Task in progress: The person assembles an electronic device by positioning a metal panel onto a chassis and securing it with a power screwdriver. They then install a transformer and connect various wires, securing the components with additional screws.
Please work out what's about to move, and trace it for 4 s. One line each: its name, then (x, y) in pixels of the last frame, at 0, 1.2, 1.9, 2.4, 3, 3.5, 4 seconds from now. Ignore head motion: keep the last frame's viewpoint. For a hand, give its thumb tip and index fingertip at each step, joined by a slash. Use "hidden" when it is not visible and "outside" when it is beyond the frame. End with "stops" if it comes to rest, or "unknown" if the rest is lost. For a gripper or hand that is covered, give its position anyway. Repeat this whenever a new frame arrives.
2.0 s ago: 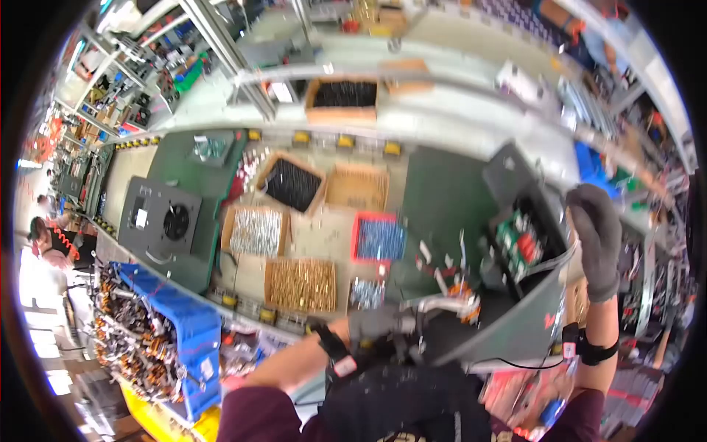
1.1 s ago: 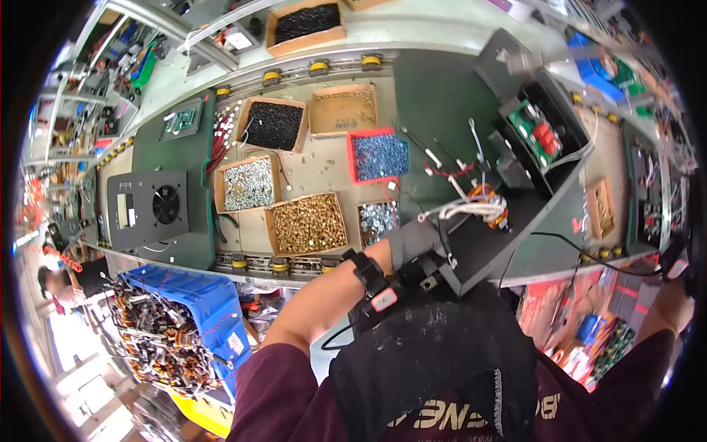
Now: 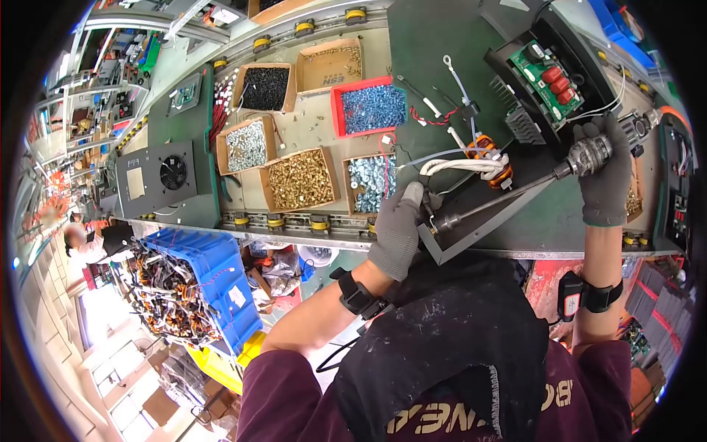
dark grey metal chassis with heatsink, coil and wires: (519, 138) (532, 110) (530, 111) (518, 125) (451, 126) (505, 149) (537, 154)
left hand: (413, 182)/(436, 196) (431, 247)/(435, 213) (433, 184)/(441, 213) (415, 197)/(420, 218) (358, 224)/(355, 211) (401, 221)/(412, 206) (315, 248)/(324, 240)

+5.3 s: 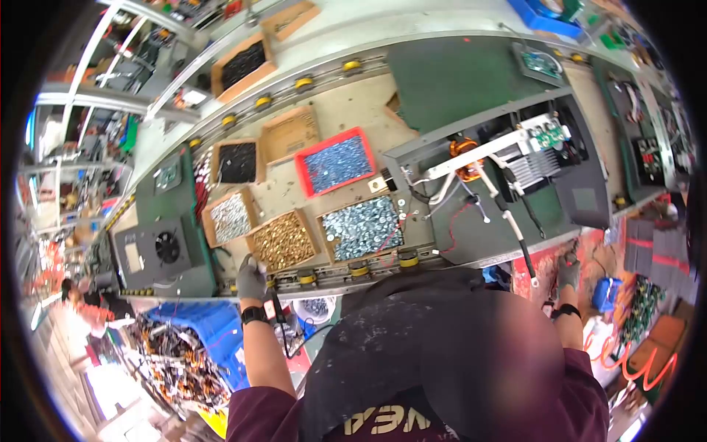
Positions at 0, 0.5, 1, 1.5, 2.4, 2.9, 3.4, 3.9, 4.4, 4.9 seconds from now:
red pneumatic screwdriver: hidden hidden (550, 286) (607, 279) (640, 177) (606, 132) (581, 111) (579, 112) (641, 182) (645, 191)
left hand: (255, 259)/(255, 256) (277, 252)/(282, 247) (357, 226)/(350, 218) (367, 215)/(369, 214) (543, 169)/(541, 185) (516, 134)/(509, 128) (504, 150)/(494, 146) (506, 146)/(506, 140) (527, 148)/(532, 159) (538, 159)/(540, 168)
right hand: (561, 257)/(571, 261) (542, 288)/(547, 280) (546, 275)/(552, 282) (618, 273)/(616, 269) (648, 176)/(640, 146) (584, 118)/(597, 102) (558, 103)/(563, 92) (551, 103)/(555, 92) (638, 189)/(642, 147) (637, 195)/(643, 155)

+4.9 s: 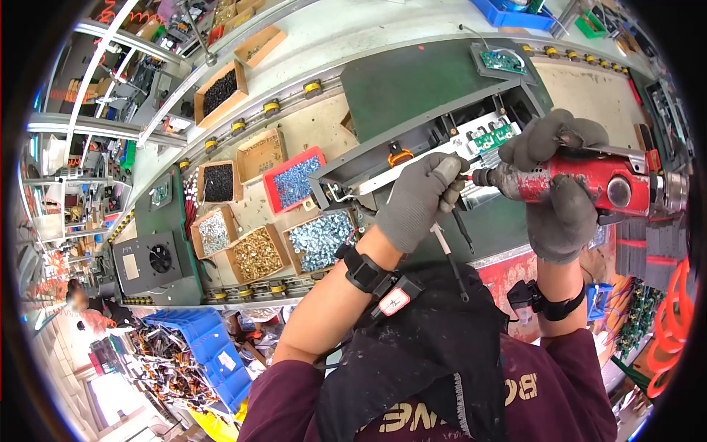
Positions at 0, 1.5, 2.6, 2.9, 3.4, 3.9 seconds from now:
red pneumatic screwdriver: (574, 182) (576, 159) (546, 104) (545, 110) (573, 145) (583, 206)
left hand: (455, 164)/(463, 173) (461, 188)/(463, 184) (462, 184)/(475, 163) (458, 189)/(475, 170) (443, 153)/(453, 151) (454, 168)/(458, 180)
right hand: (560, 191)/(568, 133) (564, 155)/(557, 135) (520, 107)/(520, 79) (513, 112)/(516, 91) (581, 139)/(569, 96) (595, 216)/(590, 157)

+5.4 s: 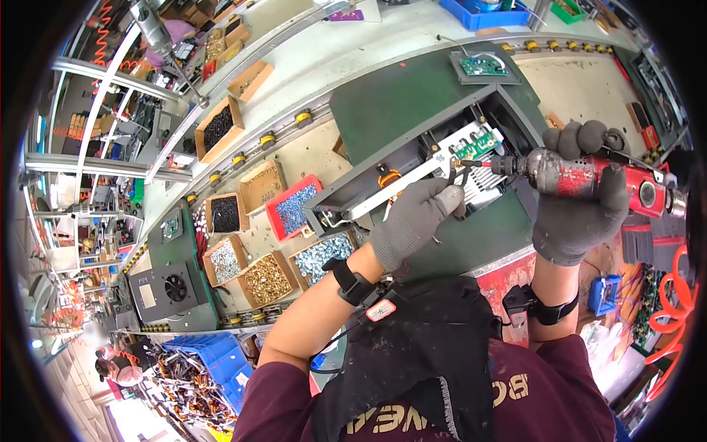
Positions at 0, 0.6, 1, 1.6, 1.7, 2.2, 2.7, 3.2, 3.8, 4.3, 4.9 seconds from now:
red pneumatic screwdriver: (591, 180) (557, 114) (541, 93) (545, 100) (553, 102) (550, 141) (464, 201) (205, 249) (292, 336) (460, 281) (399, 247)
left hand: (460, 189)/(458, 212) (475, 159)/(470, 150) (470, 180)/(474, 153) (458, 188)/(459, 176) (406, 201)/(408, 180) (281, 228)/(284, 224) (272, 177)/(273, 176) (249, 222)/(260, 222) (337, 263)/(359, 289) (362, 265)/(358, 260) (335, 269)/(337, 255)
right hand: (624, 181)/(602, 145) (535, 102)/(541, 81) (510, 88)/(515, 76) (538, 100)/(528, 79) (556, 88)/(541, 70) (579, 130)/(562, 94) (480, 187)/(487, 126) (180, 262)/(211, 215) (290, 365)/(299, 310) (462, 298)/(481, 231) (405, 264)/(398, 190)

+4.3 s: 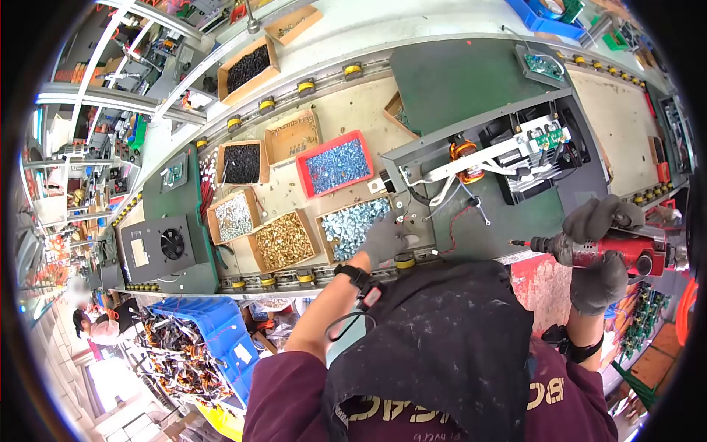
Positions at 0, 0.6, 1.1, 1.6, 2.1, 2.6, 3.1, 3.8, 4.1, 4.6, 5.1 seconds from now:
silver pneumatic driver with long socket shaft: outside outside outside outside outside outside outside outside outside hidden (549, 127)
red pneumatic screwdriver: (602, 252) (588, 207) (546, 146) (528, 146) (519, 148) (498, 151) (575, 259) hidden hidden hidden hidden
left hand: (409, 234)/(402, 229) (416, 234)/(421, 219) (452, 207)/(454, 202) (454, 201)/(456, 202) (460, 210)/(462, 208) (465, 219)/(468, 218) (409, 239)/(417, 228) (380, 209)/(380, 200) (342, 213)/(346, 205) (375, 210)/(347, 154) (409, 198)/(377, 146)
right hand: (610, 265)/(618, 212) (596, 229)/(592, 161) (521, 137)/(520, 92) (490, 131)/(493, 94) (471, 141)/(477, 102) (442, 158)/(436, 130) (549, 266)/(563, 240) (415, 75)/(409, 34) outside unknown

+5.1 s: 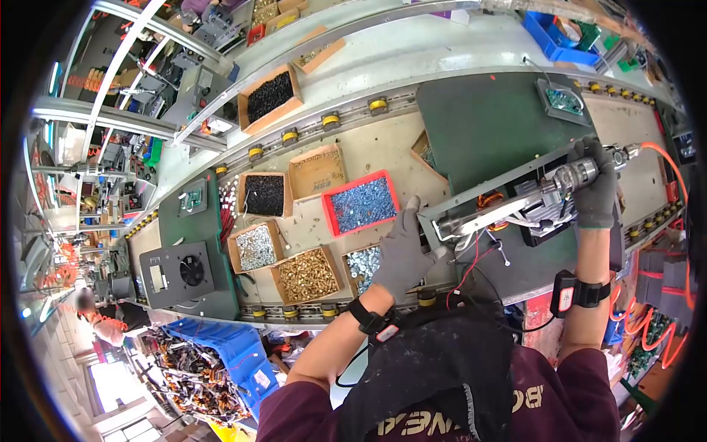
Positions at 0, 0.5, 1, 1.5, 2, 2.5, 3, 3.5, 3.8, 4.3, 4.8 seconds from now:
dark grey metal chassis with heatsink, coil and wires: (514, 207) (510, 215) (512, 212) (515, 210) (499, 222) (555, 206) (527, 171) (505, 231) (503, 225) stops
silver pneumatic driver with long socket shaft: (572, 177) (561, 180) (561, 178) outside outside stops
white metal panel with green circuit board: hidden hidden hidden hidden hidden (550, 400) (550, 400) (550, 400) (550, 406) (547, 408) (629, 375)
left hand: (441, 251)/(411, 200) (436, 248)/(416, 205) (435, 248)/(418, 207) (437, 251)/(416, 210) (439, 253)/(416, 209) (449, 203)/(473, 175) (462, 200)/(484, 158) (503, 237)/(498, 220) (487, 175)/(464, 142) (551, 264)/(539, 227) (565, 372)/(581, 344)
right hand: (596, 145)/(589, 140) (581, 150)/(575, 151) (582, 148)/(575, 149) unknown

